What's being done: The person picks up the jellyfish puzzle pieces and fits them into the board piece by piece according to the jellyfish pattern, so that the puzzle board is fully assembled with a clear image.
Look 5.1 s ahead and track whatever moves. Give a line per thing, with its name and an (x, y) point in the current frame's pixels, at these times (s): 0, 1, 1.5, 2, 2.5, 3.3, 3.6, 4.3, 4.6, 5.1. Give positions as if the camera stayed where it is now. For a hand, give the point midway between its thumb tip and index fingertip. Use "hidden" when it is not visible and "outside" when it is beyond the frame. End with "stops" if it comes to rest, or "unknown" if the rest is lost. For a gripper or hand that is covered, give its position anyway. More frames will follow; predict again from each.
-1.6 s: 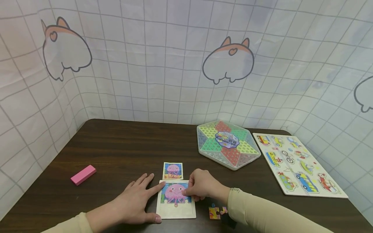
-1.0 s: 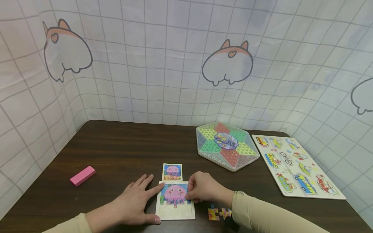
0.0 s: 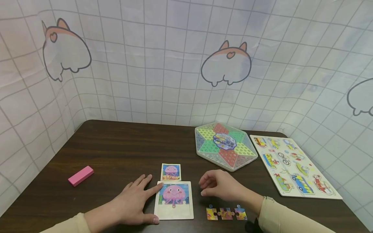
yellow and orange corner puzzle piece: (212, 214) (209, 213) (201, 211) (176, 206) (163, 209) stops
right hand: (200, 187) (206, 209) (200, 203) (178, 196) (164, 199) (164, 201) (168, 198) (166, 219) stops

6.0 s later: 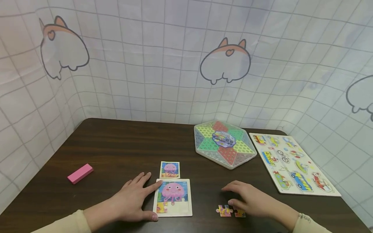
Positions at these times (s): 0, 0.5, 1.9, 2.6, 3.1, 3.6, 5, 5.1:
pink and yellow tentacle puzzle piece: (224, 211) (224, 210) (187, 202) (170, 206) (170, 207) stops
right hand: (221, 193) (221, 206) (190, 194) (175, 200) (175, 202) (175, 202) (172, 211) (170, 211)

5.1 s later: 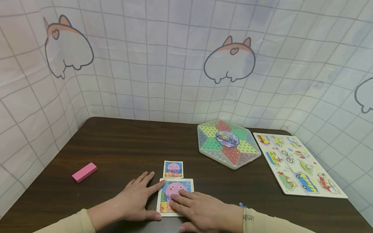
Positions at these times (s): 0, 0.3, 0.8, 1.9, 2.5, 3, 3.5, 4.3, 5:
yellow, pink and blue corner puzzle piece: hidden hidden hidden (243, 211) (242, 211) (241, 208) (237, 203) (211, 196) (189, 206)
right hand: (174, 211) (174, 210) (177, 209) (239, 198) (237, 207) (235, 205) (232, 197) (210, 191) (190, 198)

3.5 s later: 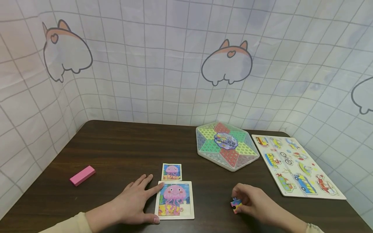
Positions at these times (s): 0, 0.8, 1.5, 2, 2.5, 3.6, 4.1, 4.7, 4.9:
yellow, pink and blue corner puzzle piece: (236, 205) (210, 198) (187, 208) (185, 209) (185, 209) stops
right hand: (230, 199) (208, 193) (188, 200) (186, 203) (187, 203) (186, 201) (183, 198) (175, 204) (175, 204)

